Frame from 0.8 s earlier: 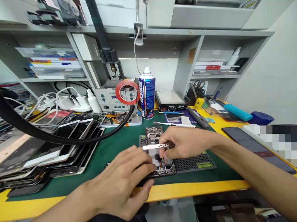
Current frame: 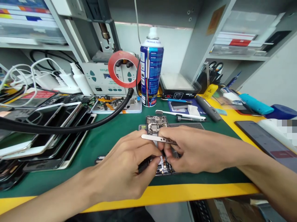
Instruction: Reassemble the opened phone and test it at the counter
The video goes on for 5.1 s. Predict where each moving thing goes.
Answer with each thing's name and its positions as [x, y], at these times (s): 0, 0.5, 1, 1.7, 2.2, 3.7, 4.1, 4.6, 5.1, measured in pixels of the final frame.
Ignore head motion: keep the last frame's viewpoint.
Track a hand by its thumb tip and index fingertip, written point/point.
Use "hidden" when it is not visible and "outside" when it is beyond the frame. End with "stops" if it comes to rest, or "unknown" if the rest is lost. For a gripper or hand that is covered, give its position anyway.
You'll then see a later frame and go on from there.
metal tweezers: [160, 140] [160, 142] [163, 143] [165, 137] [166, 133] [171, 121] [171, 126] [166, 139] [165, 142]
left hand: [157, 159]/[168, 161] [163, 162]/[168, 168] [164, 161]/[165, 169] [161, 152]/[161, 160] [160, 156]/[164, 167] [161, 154]/[169, 152] [158, 156]/[165, 155] [153, 172]/[161, 176] [153, 174]/[155, 178]
right hand: [175, 156]/[172, 152] [176, 159]/[173, 153] [174, 159]/[167, 156] [171, 158]/[166, 152] [169, 152]/[166, 148] [169, 143]/[169, 134] [173, 152]/[171, 139] [171, 165]/[167, 154] [170, 165]/[167, 156]

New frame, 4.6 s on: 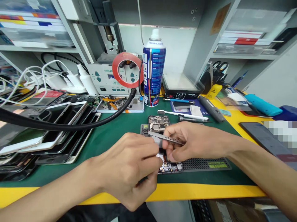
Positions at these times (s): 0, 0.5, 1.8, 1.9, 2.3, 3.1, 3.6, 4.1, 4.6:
metal tweezers: [166, 138] [165, 141] [168, 122] [168, 121] [192, 113] [213, 129] [208, 153] [203, 155] [206, 157]
left hand: [153, 169]/[161, 174] [153, 171]/[156, 175] [156, 143]/[162, 133] [162, 140]/[161, 142] [165, 154]/[168, 162] [165, 159]/[165, 171] [164, 159]/[167, 171] stops
right hand: [171, 164]/[168, 152] [170, 164]/[168, 155] [163, 143]/[166, 134] [161, 141]/[166, 133] [178, 96]/[179, 117] [192, 138]/[191, 148] [183, 163]/[178, 165] [183, 163]/[177, 167] [184, 165]/[175, 166]

